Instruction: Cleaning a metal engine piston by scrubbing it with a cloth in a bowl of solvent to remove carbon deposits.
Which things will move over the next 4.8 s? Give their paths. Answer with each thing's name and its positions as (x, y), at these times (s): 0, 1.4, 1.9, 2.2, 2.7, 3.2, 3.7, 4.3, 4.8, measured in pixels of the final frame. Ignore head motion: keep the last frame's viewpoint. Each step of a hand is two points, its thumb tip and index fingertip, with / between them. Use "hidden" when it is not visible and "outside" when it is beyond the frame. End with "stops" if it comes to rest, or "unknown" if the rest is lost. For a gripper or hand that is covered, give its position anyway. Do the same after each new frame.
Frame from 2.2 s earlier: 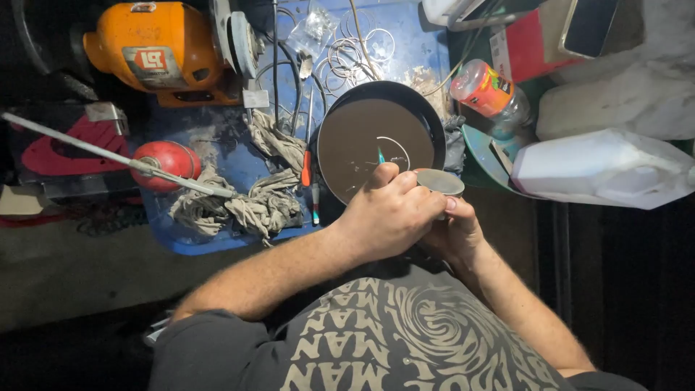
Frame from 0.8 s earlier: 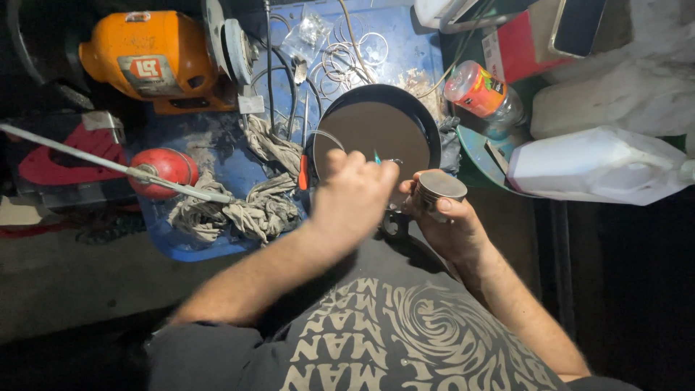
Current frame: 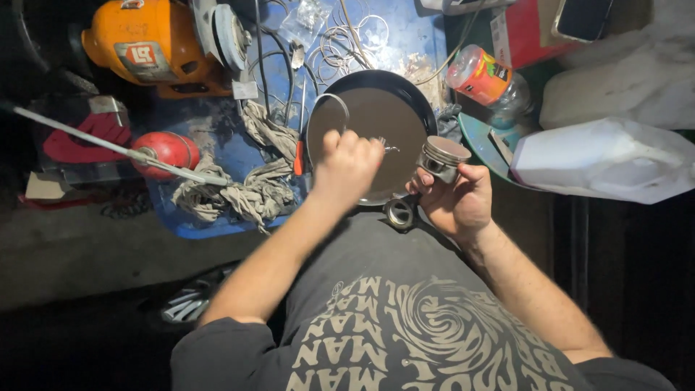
metal piston with connecting rod: (439, 165) (383, 117) (381, 123) (382, 120) (375, 115) (374, 122) (364, 111) (367, 114) (376, 122)
thin curved piston ring piece: (332, 98) (317, 135) (318, 136) (317, 137) (318, 138) (316, 139) hidden hidden hidden
left hand: (373, 148)/(371, 151) (365, 158)/(359, 145) (368, 147)/(361, 147) (357, 136)/(359, 136) (365, 142)/(356, 148) (362, 147)/(354, 139) (359, 141)/(348, 128) (357, 136)/(355, 138) (336, 139)/(334, 137)
right hand: (468, 164)/(428, 148) (407, 145)/(411, 122) (399, 138)/(393, 111) (401, 136)/(395, 109) (402, 138)/(397, 114) (398, 139)/(398, 112) (396, 141)/(400, 119) (399, 150)/(403, 128) (389, 146)/(395, 108)

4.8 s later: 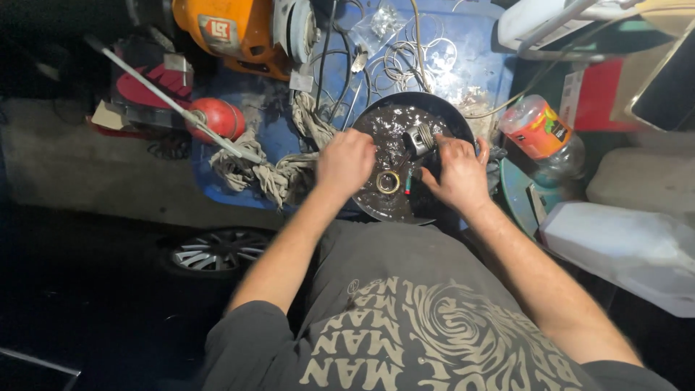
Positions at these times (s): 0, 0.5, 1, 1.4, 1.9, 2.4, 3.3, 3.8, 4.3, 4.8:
metal piston with connecting rod: (416, 144) (415, 141) (413, 141) (412, 136) (422, 121) (443, 144) (443, 153) (446, 146) (452, 155) (432, 161)
grey cleaning rag: (312, 121) (310, 116) (310, 135) (323, 135) (356, 141) (441, 140) (440, 158) (393, 90) (459, 156) (425, 186)
left hand: (373, 150)/(371, 147) (324, 151)/(318, 146) (296, 148)/(290, 138) (316, 141)/(313, 120) (339, 150)/(342, 120) (455, 148)/(448, 131) (452, 169)/(454, 125) (387, 95)/(392, 71) (465, 178)/(452, 107) (420, 217)/(452, 130)
right hand: (422, 170)/(440, 136) (423, 178)/(434, 148) (421, 147)/(421, 155) (410, 134)/(418, 149) (425, 122)/(424, 127) (432, 161)/(441, 145) (430, 180)/(451, 153) (429, 178)/(448, 140) (438, 155)/(457, 139) (435, 217)/(440, 149)

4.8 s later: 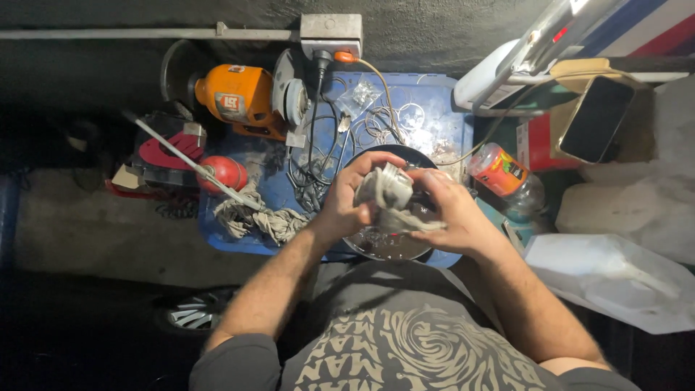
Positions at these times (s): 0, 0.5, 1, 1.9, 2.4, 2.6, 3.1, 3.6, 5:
metal piston with connecting rod: (395, 189) (401, 176) (411, 188) (425, 164) (408, 182) (404, 183) (397, 185) (389, 191) (404, 196)
grey cleaning rag: (389, 206) (365, 182) (415, 171) (359, 180) (404, 203) (409, 204) (394, 191) (385, 211) (425, 209)
left hand: (382, 225)/(407, 163) (356, 190)/(344, 158) (403, 156)/(412, 144) (385, 189)/(393, 175) (417, 227)/(433, 166) (419, 228)/(418, 169) (397, 177)/(396, 169) (402, 224)/(394, 161) (427, 221)/(404, 172)
right hand: (407, 239)/(405, 182) (412, 216)/(416, 206) (401, 203)/(419, 200) (415, 208)/(425, 191) (420, 231)/(431, 206) (412, 232)/(431, 202) (420, 214)/(424, 196) (395, 244)/(410, 227) (455, 159)/(402, 161)

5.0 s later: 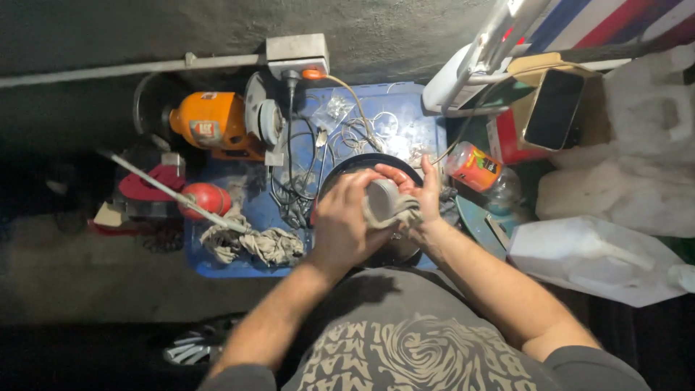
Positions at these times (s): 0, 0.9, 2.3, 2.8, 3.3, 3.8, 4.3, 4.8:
metal piston with connecting rod: (381, 201) (355, 192) (372, 196) (390, 197) (391, 216) (407, 217) (408, 216) (359, 212)
grey cleaning rag: (400, 211) (370, 201) (371, 204) (338, 213) (398, 250) (328, 221) (393, 223) (339, 188)
left hand: (404, 222)/(376, 178) (370, 212)/(349, 181) (356, 208)/(354, 186) (320, 186)/(322, 179) (381, 198)/(390, 198) (299, 166)/(327, 189) (411, 252)/(403, 200) (355, 194)/(355, 189)
right hand: (427, 160)/(378, 168) (381, 220)/(382, 216) (383, 224)/(387, 235) (387, 218)/(389, 231) (378, 244)/(388, 233) (401, 249)/(403, 236) (371, 226)/(385, 231) (362, 248)/(376, 230)

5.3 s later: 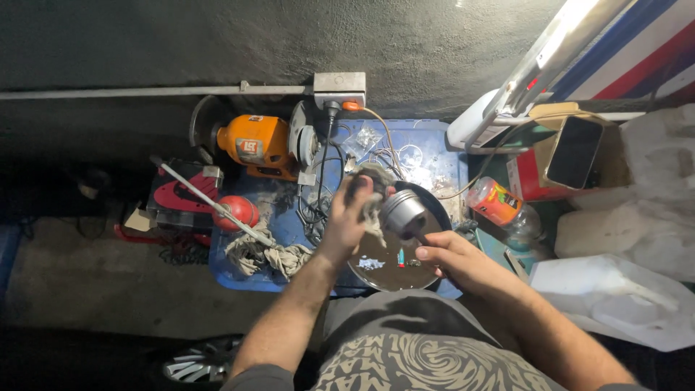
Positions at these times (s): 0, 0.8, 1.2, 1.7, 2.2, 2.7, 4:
metal piston with connecting rod: (405, 215) (443, 181) (418, 184) (422, 211) (421, 217) (417, 227) (411, 245)
grey cleaning rag: (372, 204) (371, 194) (401, 207) (397, 239) (363, 213) (392, 238) (350, 211)
left hand: (386, 190)/(371, 183) (368, 196)/(348, 182) (420, 212)/(411, 195) (417, 261)/(424, 232) (399, 217)/(396, 221) (397, 264)/(397, 251) (348, 203)/(348, 202)
right hand: (417, 251)/(434, 267) (451, 211)/(429, 230) (398, 256)/(405, 214) (413, 226)/(412, 189) (408, 213)/(417, 213) (411, 232)/(413, 211) (429, 228)/(416, 245)

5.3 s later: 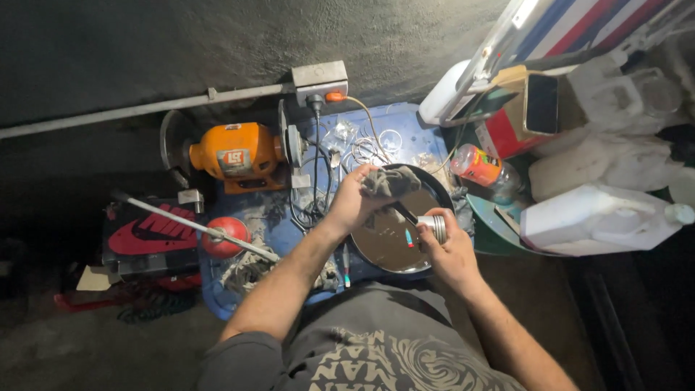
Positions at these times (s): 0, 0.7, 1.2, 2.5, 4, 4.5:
metal piston with connecting rod: (425, 225) (414, 224) (407, 227) (393, 230) (418, 234) (404, 212)
grey cleaning rag: (390, 182) (343, 191) (353, 188) (345, 179) (342, 231) (359, 219)
left hand: (404, 206)/(390, 176) (342, 169)/(366, 183) (368, 194)/(383, 187) (346, 190)/(365, 174) (336, 228)/(379, 242) (373, 236)/(361, 251)
right hand: (417, 226)/(423, 220) (420, 219)/(416, 219) (414, 221)/(405, 220) (426, 240)/(396, 228) (416, 261)/(410, 214) (434, 213)/(393, 197)

